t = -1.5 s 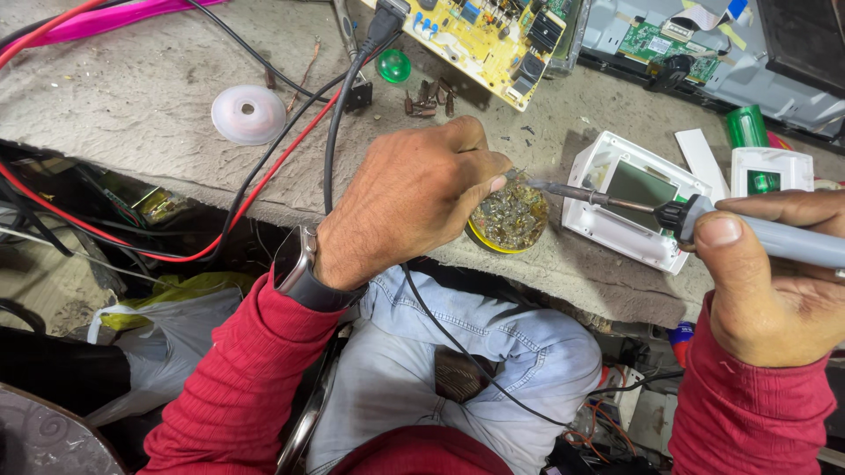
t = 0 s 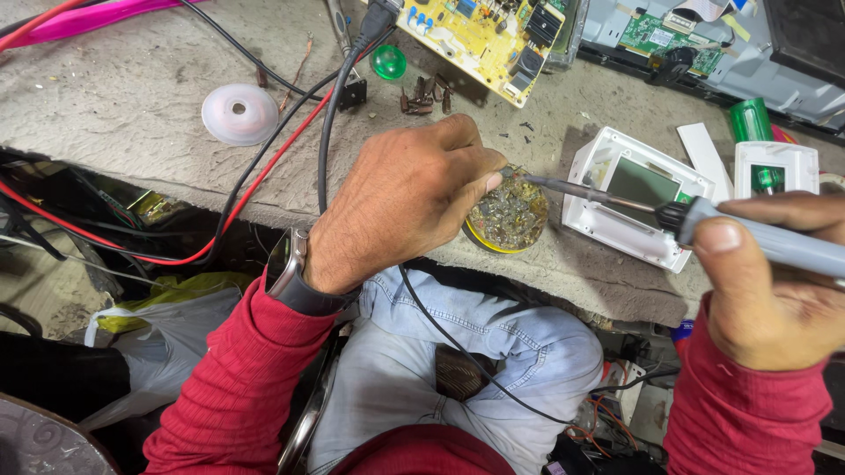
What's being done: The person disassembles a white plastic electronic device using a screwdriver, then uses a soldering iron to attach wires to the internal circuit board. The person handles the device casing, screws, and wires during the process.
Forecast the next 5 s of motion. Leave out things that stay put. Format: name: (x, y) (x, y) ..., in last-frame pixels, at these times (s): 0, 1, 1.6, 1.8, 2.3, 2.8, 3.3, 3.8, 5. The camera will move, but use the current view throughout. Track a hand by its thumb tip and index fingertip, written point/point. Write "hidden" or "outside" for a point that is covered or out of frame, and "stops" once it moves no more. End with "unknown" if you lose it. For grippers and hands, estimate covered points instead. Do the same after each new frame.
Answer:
soldering iron with blue-grey handle: (695, 222) (710, 243) (700, 239) (699, 240) (728, 246) (715, 245) (694, 243) (686, 244) (688, 239)
right hand: (718, 243)/(735, 240) (744, 259)/(763, 250) (725, 249)/(748, 256) (728, 251)/(749, 254) (757, 266)/(760, 264) (740, 255)/(751, 257) (711, 256)/(738, 260) (703, 260)/(736, 260) (708, 255)/(736, 260)

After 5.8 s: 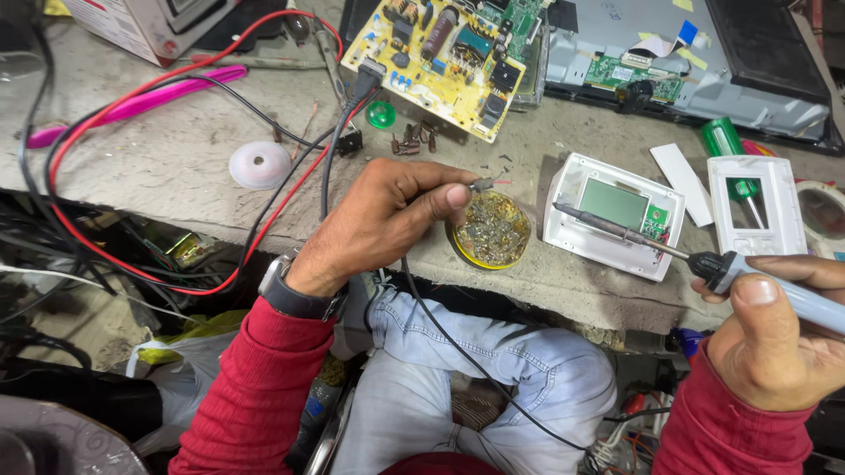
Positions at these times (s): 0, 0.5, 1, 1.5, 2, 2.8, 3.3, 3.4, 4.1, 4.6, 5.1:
soldering iron with blue-grey handle: (726, 273) (746, 283) (729, 283) (654, 266) (661, 263) (649, 255) (648, 253) (648, 252) (671, 261) (809, 348) outside
thin black cable with stripped wire ends: (449, 336) (477, 342) (470, 361) (469, 364) (467, 365) (464, 366) (462, 365) (462, 365) (461, 361) (536, 279) (542, 384)
left hand: (463, 195)/(474, 182) (448, 200)/(465, 167) (470, 220)/(485, 192) (470, 227)/(479, 202) (468, 227)/(481, 199) (464, 221)/(486, 190) (462, 221)/(485, 188) (461, 221)/(484, 188) (461, 217)/(479, 190) (506, 292)/(508, 265) (492, 264)/(482, 245)
right hand: (755, 286)/(759, 287) (774, 302)/(767, 298) (755, 299)/(763, 292) (668, 275)/(699, 279) (671, 271)/(702, 281) (658, 260)/(686, 262) (659, 258)/(687, 264) (660, 258)/(687, 262) (688, 270)/(711, 279) outside/(842, 361) outside

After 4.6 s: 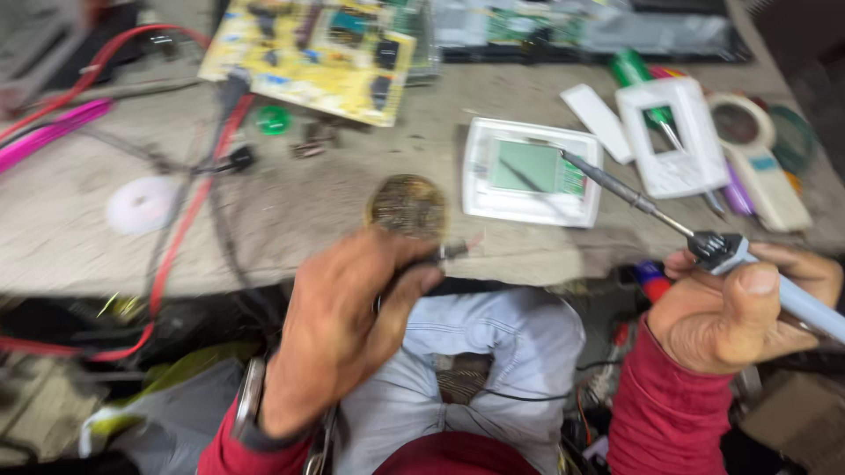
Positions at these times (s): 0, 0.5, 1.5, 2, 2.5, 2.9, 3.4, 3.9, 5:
soldering iron with blue-grey handle: (729, 256) outside (629, 217) (623, 282) (753, 332) (715, 346) (665, 357) (650, 351) (656, 346)
thin black cable with stripped wire ends: (456, 252) (492, 351) (538, 344) (524, 325) (538, 383) (527, 381) (522, 380) (520, 382) (518, 387)
white device casing with LCD and circuit board: (532, 173) (532, 173) (540, 171) (512, 175) stops
left hand: (430, 271)/(423, 245) (418, 246)/(404, 228) (490, 211)/(478, 188) (491, 237)/(479, 215) (531, 267)/(521, 251) (528, 258)/(517, 247) stops
right hand: (766, 274)/(761, 261) outside (594, 257)/(649, 221) (605, 327)/(660, 286) (736, 364)/(792, 339) (729, 376)/(746, 346) (676, 371)/(698, 348) (654, 365)/(673, 338) (659, 360)/(679, 336)

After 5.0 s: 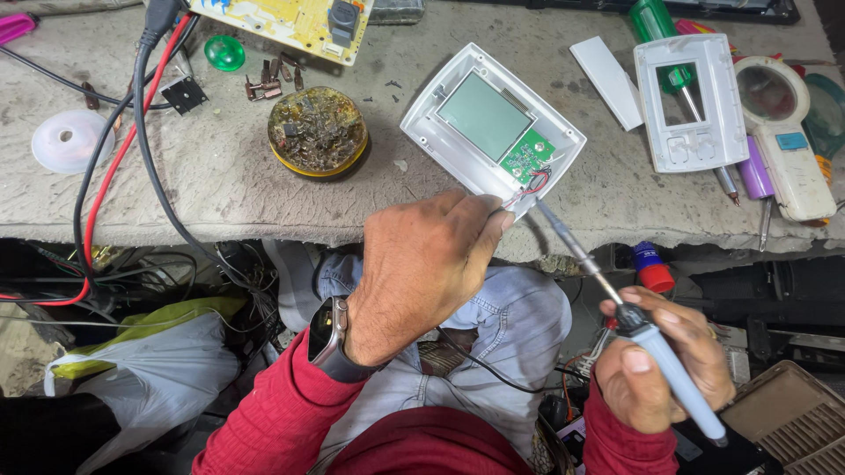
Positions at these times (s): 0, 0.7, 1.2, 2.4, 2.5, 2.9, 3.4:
soldering iron with blue-grey handle: (640, 331) (661, 329) (664, 258) hidden hidden (639, 112) (642, 119)
thin black cable with stripped wire ends: (481, 365) (482, 370) (484, 369) (438, 333) (445, 344) (469, 365) (535, 322)
left hand: (505, 224)/(489, 217) (505, 221)/(489, 215) (503, 221)/(491, 214) (483, 222)/(496, 187) (475, 220)/(495, 187) (490, 246)/(498, 207) (483, 281)/(521, 246)
right hand: (642, 346)/(666, 322) (673, 346)/(701, 318) (661, 301)/(716, 258) (604, 138)/(584, 121) (613, 138)/(587, 125) (619, 171)/(675, 120) (627, 175)/(684, 119)

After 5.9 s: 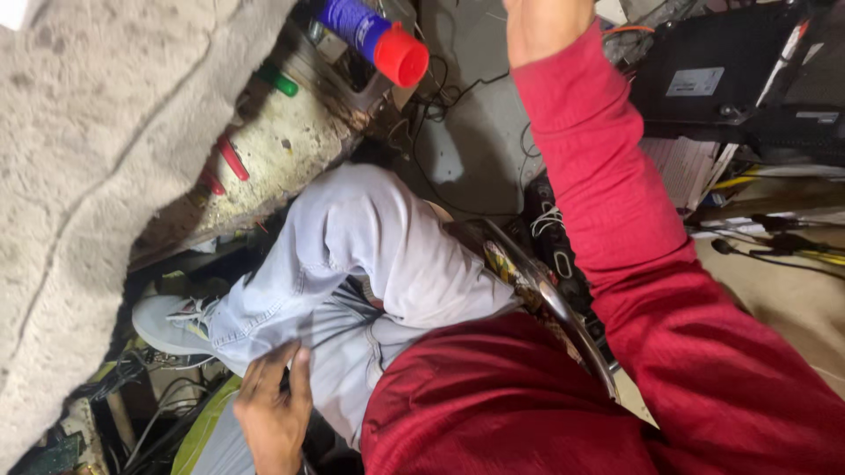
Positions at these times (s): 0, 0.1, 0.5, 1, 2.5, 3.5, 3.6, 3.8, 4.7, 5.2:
thin black cable with stripped wire ends: (287, 376) (277, 387) (281, 419) hidden (298, 392) outside outside outside outside outside
left hand: (303, 354)/(293, 345) (294, 364)/(283, 354) (293, 399)/(281, 393) (317, 350)/(311, 340) (243, 353)/(206, 311) outside outside outside outside outside

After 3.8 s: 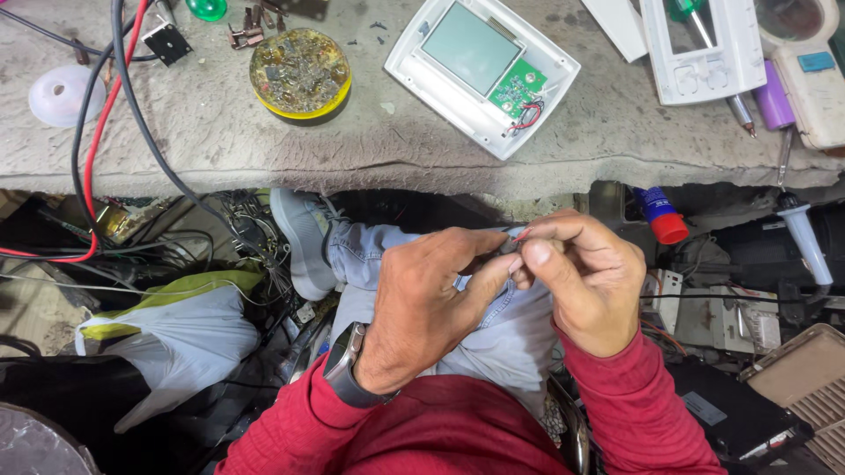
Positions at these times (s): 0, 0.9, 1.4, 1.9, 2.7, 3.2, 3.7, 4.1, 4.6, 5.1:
soldering iron with blue-grey handle: (794, 212) (794, 212) (794, 212) (797, 200) (805, 322) (615, 205) (593, 200) (585, 193) (605, 194) (591, 198)
thin black cable with stripped wire ends: (507, 247) (467, 230) (529, 201) (537, 195) (495, 135) stops
left hand: (515, 264)/(503, 238) (488, 238)/(481, 215) (481, 171)/(487, 121) (494, 161)/(496, 125) (486, 151)/(484, 126) stops
right hand: (538, 248)/(528, 235) (556, 233)/(551, 236) (816, 275)/(752, 259) outside/(803, 227) (821, 355)/(817, 345) (647, 275)/(681, 258) (622, 271)/(632, 270) (617, 263)/(618, 274) (647, 258)/(637, 277) (627, 267)/(642, 269)

